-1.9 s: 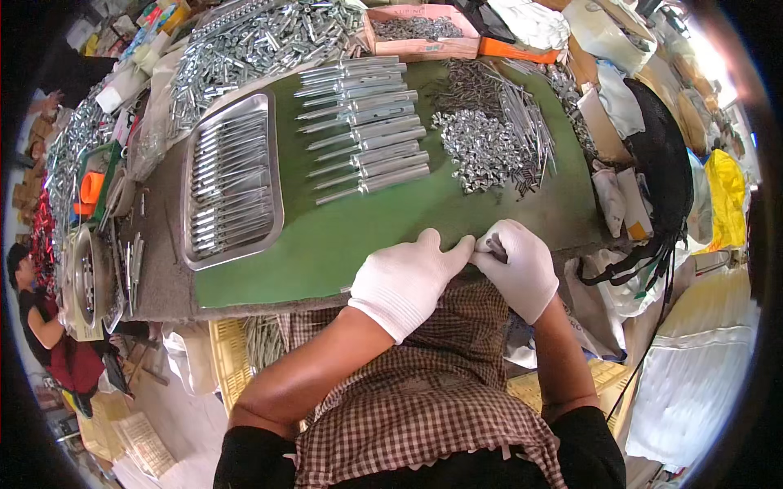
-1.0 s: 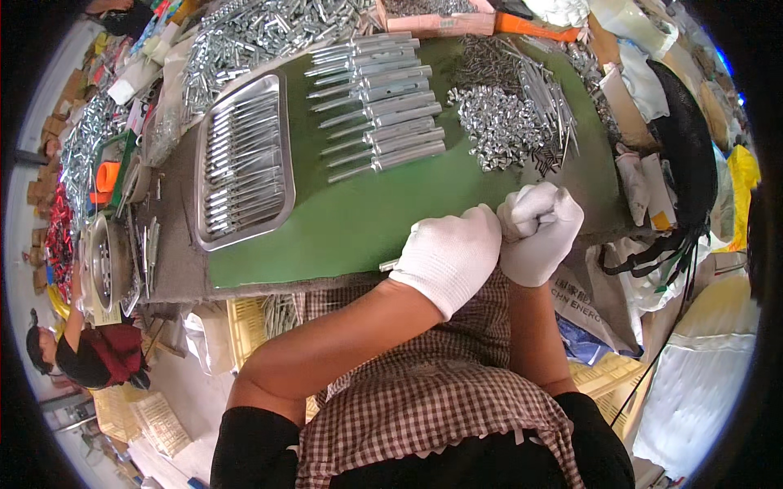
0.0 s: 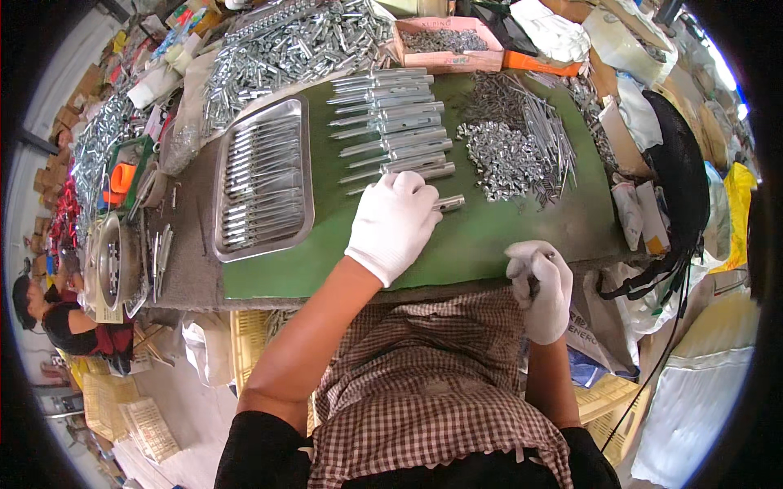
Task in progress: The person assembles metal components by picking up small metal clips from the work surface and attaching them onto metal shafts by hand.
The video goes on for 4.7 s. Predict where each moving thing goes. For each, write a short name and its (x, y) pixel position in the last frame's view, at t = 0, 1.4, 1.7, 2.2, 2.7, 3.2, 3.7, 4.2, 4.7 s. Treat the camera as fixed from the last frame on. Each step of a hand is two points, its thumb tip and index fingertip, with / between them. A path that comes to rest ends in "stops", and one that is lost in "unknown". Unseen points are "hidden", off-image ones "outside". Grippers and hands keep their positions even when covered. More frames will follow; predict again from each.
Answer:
steel shaft with cylindrical sleeve: (414, 210) (436, 261) (434, 263) (439, 268) (436, 266) (434, 266) (433, 265) (338, 313) hidden
steel shaft with cylindrical sleeve: (399, 169) (399, 169) (399, 169) (399, 169) (399, 169) (399, 169) (399, 169) (399, 169) (405, 198)
small metal rod tool: (532, 284) (537, 228) (512, 258) (546, 201) (522, 258) (520, 249) (532, 236) (544, 228) (542, 259)
left hand: (429, 213)/(424, 199) (466, 254)/(474, 245) (465, 257)/(474, 245) (471, 260)/(477, 251) (470, 261)/(476, 250) (464, 267)/(480, 241) (464, 268)/(471, 253) (360, 315)/(354, 294) (437, 210)/(433, 188)
right hand: (541, 256)/(515, 251) (519, 223)/(528, 218) (493, 253)/(496, 245) (534, 198)/(538, 194) (503, 253)/(507, 247) (499, 252)/(509, 240) (544, 208)/(517, 252) (563, 208)/(537, 223) (564, 223)/(533, 207)

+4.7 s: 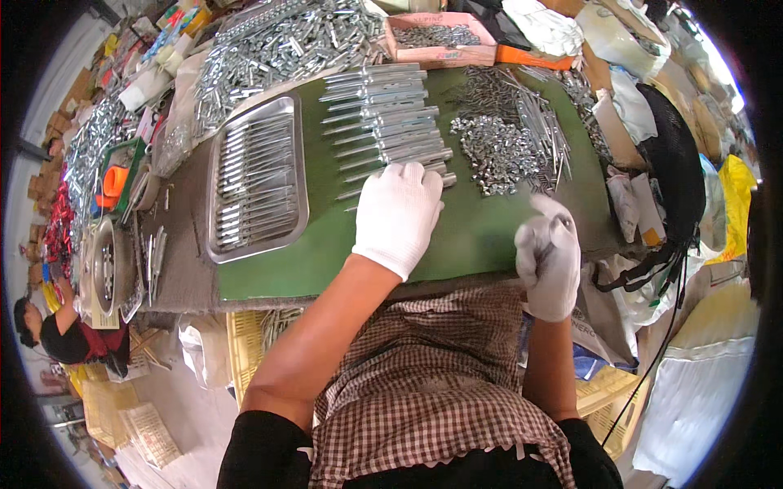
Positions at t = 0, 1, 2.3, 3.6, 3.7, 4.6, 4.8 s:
steel shaft with cylindrical sleeve: (404, 193) (418, 257) (436, 257) (432, 255) (430, 257) (417, 258) hidden
small metal rod tool: (542, 254) (515, 245) (540, 210) (509, 243) (509, 241) (541, 211) (526, 226)
left hand: (435, 206)/(431, 184) (446, 258)/(468, 242) (468, 255)/(473, 244) (461, 256)/(477, 233) (455, 255)/(475, 233) (458, 255)/(451, 248) (303, 337)/(296, 314)
right hand: (563, 218)/(532, 202) (492, 246)/(488, 245) (527, 204)/(528, 196) (494, 247)/(507, 239) (493, 245)/(499, 228) (561, 192)/(530, 219) (533, 200)/(513, 196)

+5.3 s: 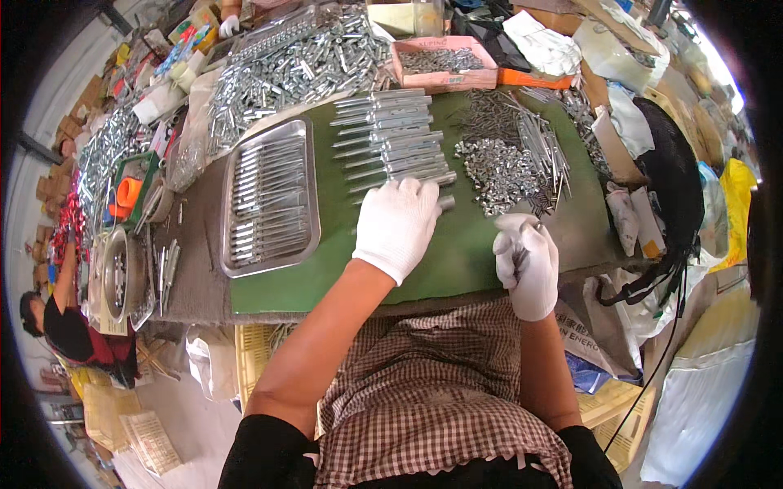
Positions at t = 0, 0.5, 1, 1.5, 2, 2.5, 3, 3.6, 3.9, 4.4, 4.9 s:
steel shaft with cylindrical sleeve: (405, 214) (431, 249) (428, 262) (425, 264) (431, 268) (431, 274) (433, 272) (431, 273) (430, 273) (431, 267) (445, 268)
small metal rod tool: (521, 254) (508, 246) (508, 250) (520, 243) (516, 251) (513, 260) (531, 229) (504, 265) (500, 261) (543, 212) (535, 234)
left hand: (429, 214)/(426, 198) (460, 265)/(457, 243) (446, 263)/(464, 245) (451, 261)/(463, 247) (459, 266)/(467, 251) (460, 273)/(468, 258) (462, 269)/(467, 258) (463, 271)/(469, 255) (457, 272)/(471, 254) (458, 270)/(475, 250) (477, 263)/(473, 248)
right hand: (528, 224)/(501, 224) (501, 229)/(480, 230) (487, 255)/(488, 248) (498, 247)/(500, 235) (509, 185)/(507, 173) (495, 254)/(497, 247) (515, 228)/(524, 227) (491, 266)/(496, 260) (495, 260)/(504, 257) (564, 200)/(530, 207) (549, 216)/(512, 243)

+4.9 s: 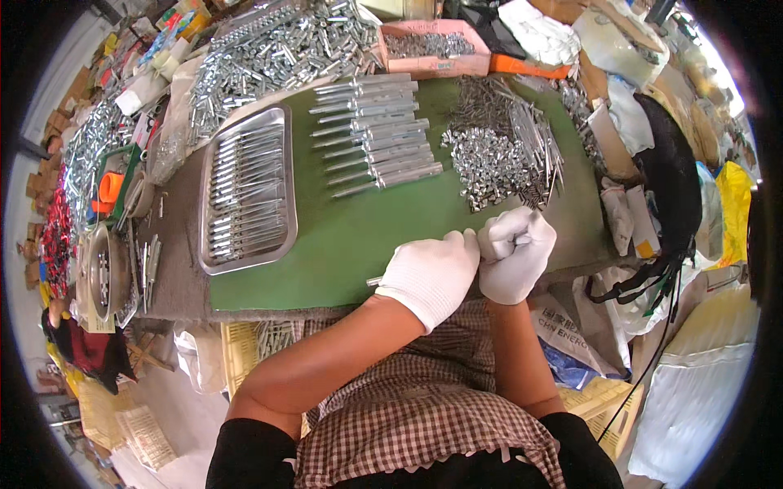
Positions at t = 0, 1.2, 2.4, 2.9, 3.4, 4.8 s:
steel shaft with cylindrical sleeve: (389, 181) (388, 200) (390, 203) (374, 217) (393, 259) (412, 269)
small metal rod tool: (524, 232) (500, 197) (509, 189) (542, 236) (489, 245) (507, 250)
left hand: (463, 260)/(459, 243) (411, 205)/(406, 195) (423, 203)/(414, 194) (409, 221)/(407, 201) (429, 273)/(434, 242) (445, 265)/(451, 254)
right hand: (539, 214)/(500, 241) (497, 201)/(492, 193) (503, 194)/(509, 185) (518, 229)/(515, 214) (473, 244)/(461, 247) (493, 248)/(495, 239)

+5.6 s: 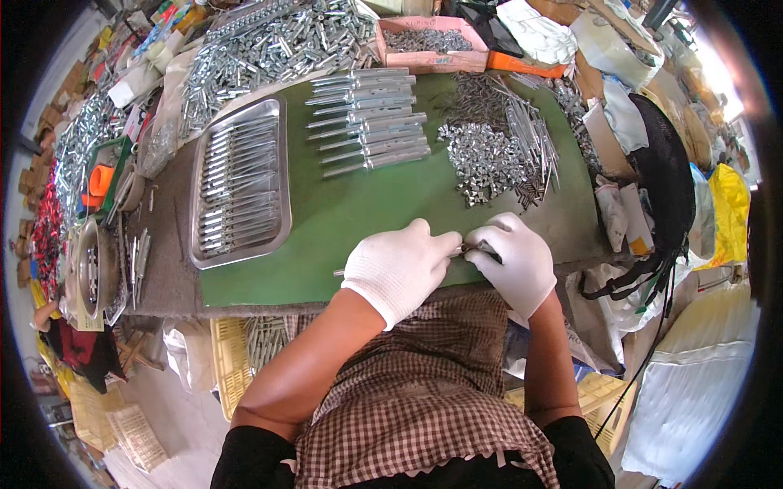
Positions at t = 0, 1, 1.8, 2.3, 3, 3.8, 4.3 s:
steel shaft with cylindrical sleeve: (404, 259) (405, 262) (417, 262) (412, 273) hidden hidden hidden
steel shaft with cylindrical sleeve: (377, 163) (377, 163) (377, 163) (377, 163) (377, 163) (396, 238) (395, 263)
small metal rod tool: (487, 251) (497, 246) (499, 224) (502, 241) (502, 240) (493, 243) (487, 245)
left hand: (441, 259)/(445, 246) (442, 260)/(445, 245) (444, 261)/(462, 236) (440, 267)/(447, 250) (294, 329)/(283, 300) (416, 249)/(418, 226) (418, 266)/(438, 247)
right hand: (473, 252)/(474, 239) (478, 244)/(480, 236) (506, 209)/(492, 226) (510, 220)/(491, 245) (514, 211)/(493, 198) (476, 217)/(453, 212) (466, 244)/(465, 260)

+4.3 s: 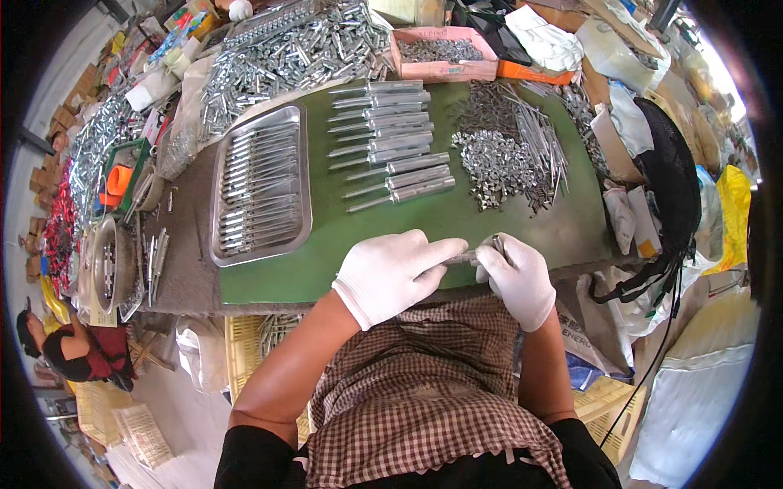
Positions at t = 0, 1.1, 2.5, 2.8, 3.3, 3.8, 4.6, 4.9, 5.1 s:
steel shaft with cylindrical sleeve: (403, 194) (403, 194) (403, 194) (403, 194) (403, 194) (403, 194) (420, 254) (415, 264) (419, 263)
small metal rod tool: (499, 248) (499, 259) (517, 233) (535, 222) (531, 219) (514, 235) (510, 247) (504, 253) (509, 250)
left hand: (433, 268)/(452, 249) (454, 264)/(460, 253) (450, 266)/(468, 243) (449, 268)/(465, 249) (450, 267)/(448, 246) (402, 259)/(402, 228) (449, 273)/(447, 251) (439, 274)/(459, 245) (441, 269)/(462, 251)
right hand: (479, 247)/(478, 263) (484, 258)/(487, 251) (494, 233)/(496, 222) (552, 201)/(523, 228) (549, 200)/(521, 232) (531, 195)/(500, 186) (504, 237)/(479, 239) (485, 250)/(480, 267) (493, 246)/(489, 262)

